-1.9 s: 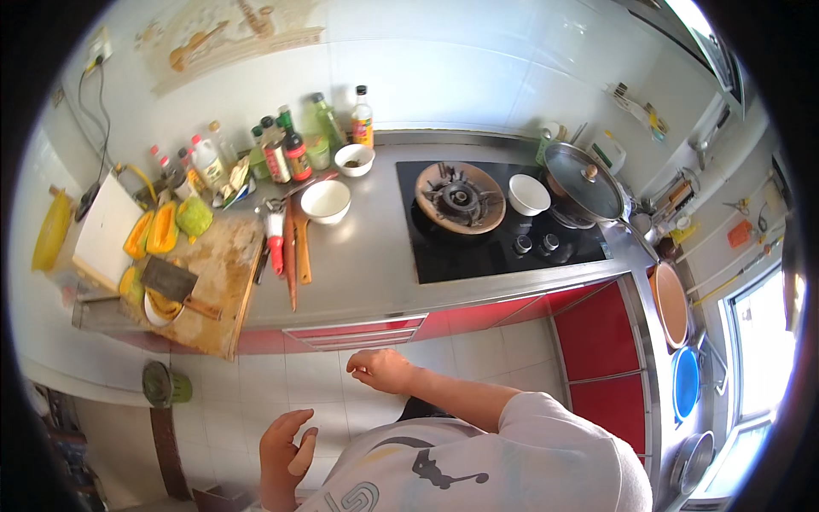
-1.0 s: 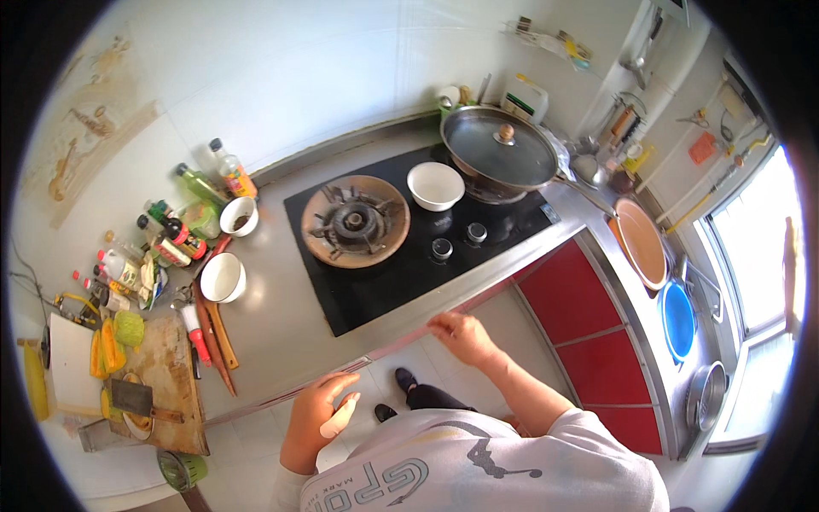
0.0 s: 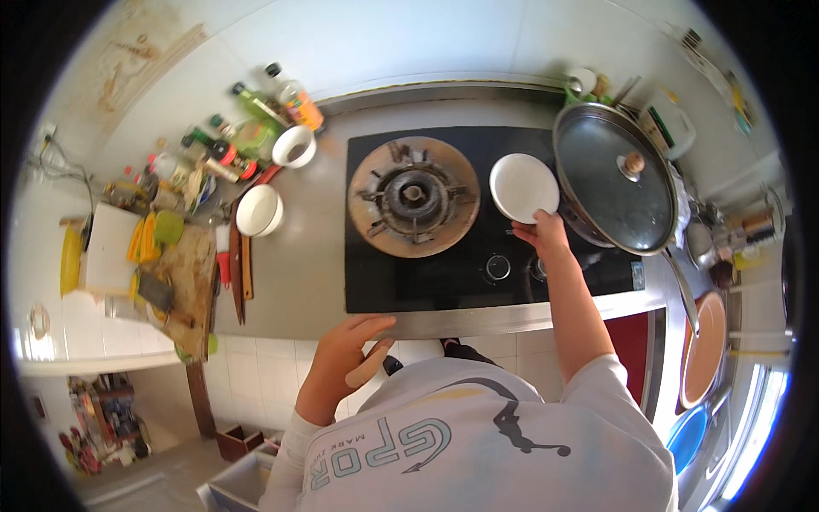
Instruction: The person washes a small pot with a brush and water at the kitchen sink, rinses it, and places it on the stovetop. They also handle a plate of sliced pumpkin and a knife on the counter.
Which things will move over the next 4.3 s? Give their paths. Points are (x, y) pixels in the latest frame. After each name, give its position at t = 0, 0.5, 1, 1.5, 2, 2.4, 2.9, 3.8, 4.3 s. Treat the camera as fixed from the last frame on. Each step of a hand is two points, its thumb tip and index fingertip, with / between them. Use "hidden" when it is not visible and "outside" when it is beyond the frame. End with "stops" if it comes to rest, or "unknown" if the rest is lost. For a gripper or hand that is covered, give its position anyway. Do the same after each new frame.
large white bowl: (523, 188) (405, 191) (285, 273) (255, 268) (239, 272) stops
small pink saucepan: hidden (296, 455) (296, 455) (296, 455) (296, 455) (296, 455) (296, 455) (317, 449) (286, 426)
glass lid with pink knob: hidden hidden hidden hidden hidden hidden hidden (317, 451) (287, 426)
left hand: (385, 343)/(389, 323) (361, 362)/(363, 342) (286, 410)/(282, 396) (256, 429)/(251, 416) (234, 431)/(230, 421) (233, 464)/(229, 458) (258, 474)/(255, 471) (293, 462)/(293, 459) (268, 452)/(266, 450)
right hand: (534, 212)/(526, 204) (436, 212)/(424, 203) (314, 276)/(316, 273) (280, 275)/(289, 275) (242, 380)/(255, 382) (263, 404)/(268, 398) (269, 423)/(267, 420) (314, 435)/(315, 435) (289, 406)/(288, 400)

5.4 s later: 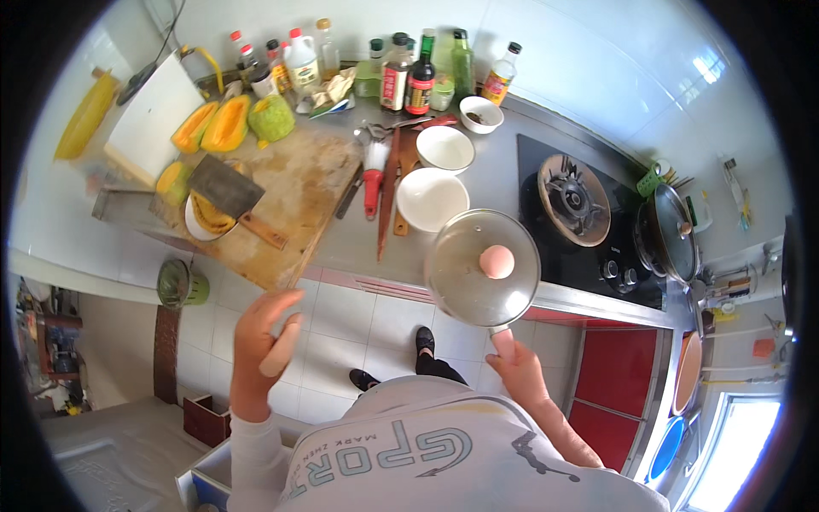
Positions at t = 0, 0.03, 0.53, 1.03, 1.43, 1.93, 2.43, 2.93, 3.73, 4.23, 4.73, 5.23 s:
small pink saucepan: (481, 271) (492, 269) (497, 259) (486, 249) (485, 233) (484, 221) (484, 221) (484, 221) (481, 230) (558, 305) (651, 425) (667, 456)
glass lid with pink knob: (485, 266) (496, 264) (500, 256) (489, 247) (490, 231) (487, 224) (568, 190) (318, 171) (331, 176) (331, 176) hidden hidden
left hand: (289, 325)/(293, 300) (308, 318)/(314, 292) (415, 271)/(424, 252) (399, 254)/(405, 241) (402, 255)/(413, 243) (394, 261)/(405, 248) (366, 272)/(378, 259) (346, 309)/(353, 293) (391, 263)/(407, 249) (507, 265)/(520, 254) (628, 374)/(632, 373) (666, 396)/(666, 399)
right hand: (484, 359)/(493, 355) (493, 355)/(501, 352) (499, 335)/(507, 339) (469, 324)/(478, 335) (448, 301)/(454, 318) (491, 219)/(509, 214) (585, 179)/(578, 189) (313, 166)/(323, 160) (452, 299)/(446, 303) (524, 365)/(522, 376) (617, 441)/(608, 450) (645, 459)/(641, 459)

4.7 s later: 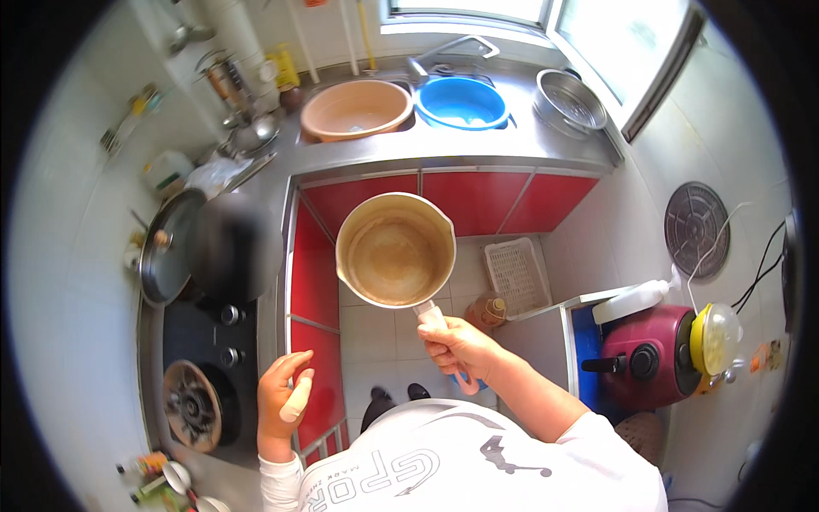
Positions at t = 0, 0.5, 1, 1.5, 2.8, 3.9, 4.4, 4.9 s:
small pink saucepan: (395, 250) (463, 141) (476, 94) (474, 77) (482, 71) stops
left hand: (310, 374)/(311, 356) (360, 201)/(366, 193) (384, 135)/(389, 130) (417, 86)/(420, 85) (447, 84)/(449, 83) (440, 93)/(443, 90) (448, 87)/(451, 85) (448, 90)/(451, 86)
right hand: (420, 327)/(435, 336) (466, 198)/(466, 208) (478, 131)/(475, 137) (482, 102)/(481, 109) (488, 94)/(484, 96) stops

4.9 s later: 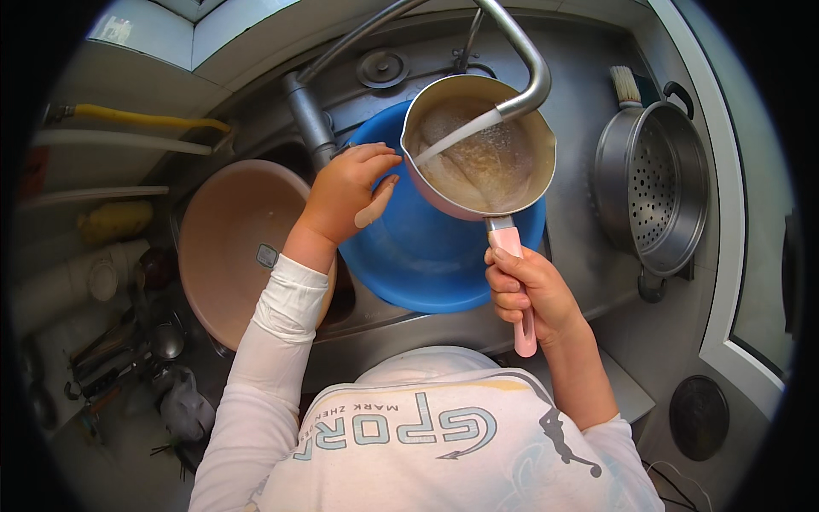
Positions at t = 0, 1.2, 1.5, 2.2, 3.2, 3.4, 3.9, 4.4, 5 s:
small pink saucepan: (479, 146) (473, 220) (418, 304) (373, 353) (376, 368) stops
perforated metal steamer pot: (654, 186) (654, 186) (654, 186) (654, 186) (654, 186) (654, 186) (661, 179) (644, 160) (598, 158)
metal faucet lever: (346, 148) (341, 132) stops
left hand: (392, 179)/(397, 160) (317, 274)/(321, 249) (301, 345)/(302, 324) (301, 426)/(297, 414) (331, 432)/(326, 421) (325, 436)/(320, 424) (311, 406)/(311, 395) (306, 393)/(307, 377) (304, 390)/(302, 373)
right hand: (495, 246)/(492, 261) (492, 322)/(504, 327) (457, 379)/(474, 382) (441, 402)/(456, 392) (404, 365)/(396, 352) (371, 376)/(355, 363) (662, 249)/(673, 244) (651, 221)/(649, 227) (620, 225)/(617, 234)

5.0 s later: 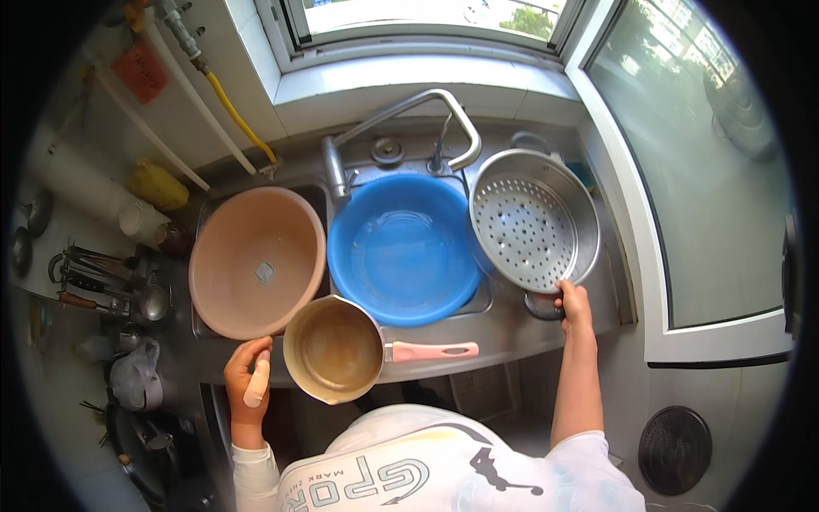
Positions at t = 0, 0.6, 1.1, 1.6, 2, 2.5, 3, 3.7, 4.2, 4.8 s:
perforated metal steamer pot: (532, 221) (520, 182) (520, 182) (520, 182) (520, 182) hidden hidden hidden hidden hidden
pot brush with grey handle: hidden hidden hidden (585, 247) (585, 273) (163, 364) outside outside hidden hidden
left hand: (265, 354)/(269, 342) (270, 347)/(273, 336) (271, 364)/(272, 352) (270, 368)/(270, 356) (261, 415)/(260, 402) (248, 509)/(242, 499) outside outside outside unknown
right hand: (557, 279)/(556, 287) (592, 227)/(591, 234) (577, 223)/(588, 207) (591, 251)/(583, 258) (578, 290)/(565, 285) (225, 424)/(210, 398) outside outside outside outside

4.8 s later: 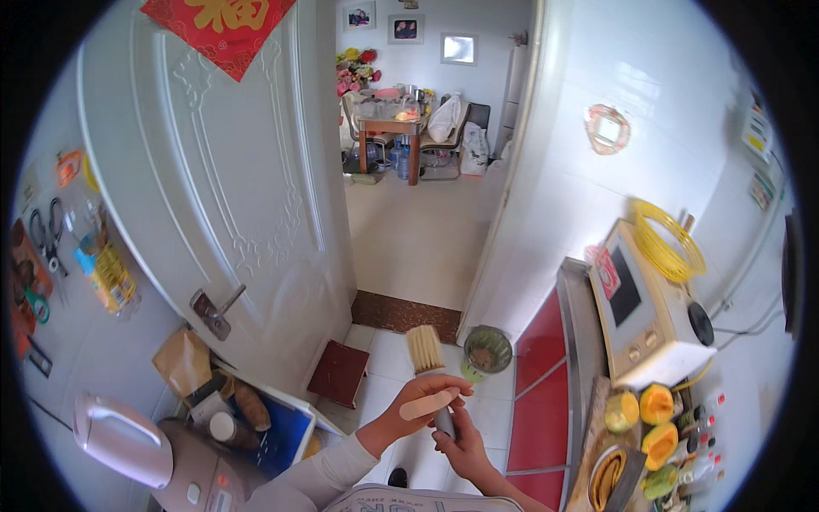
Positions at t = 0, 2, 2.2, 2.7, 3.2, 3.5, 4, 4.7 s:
pot brush with grey handle: (433, 376) (431, 116) (437, 116) (466, 114) (469, 115) (466, 116) (460, 114) (453, 110)
large white plastic bag: hidden (498, 190) (498, 190) (498, 190) (501, 201) (498, 178) (501, 162) (489, 154)
left hand: (452, 395)/(466, 387) (434, 118)/(438, 121) (438, 118)/(443, 121) (464, 114)/(469, 118) (467, 116)/(471, 119) (463, 117)/(468, 119) (458, 114)/(462, 117) (453, 108)/(456, 111)
right hand: (436, 434)/(447, 399) (453, 175)/(450, 177) (455, 176)/(454, 178) (491, 175)/(494, 175) (522, 181)/(521, 186) (528, 149)/(527, 152) (517, 129)/(517, 133) (521, 126)/(519, 130)

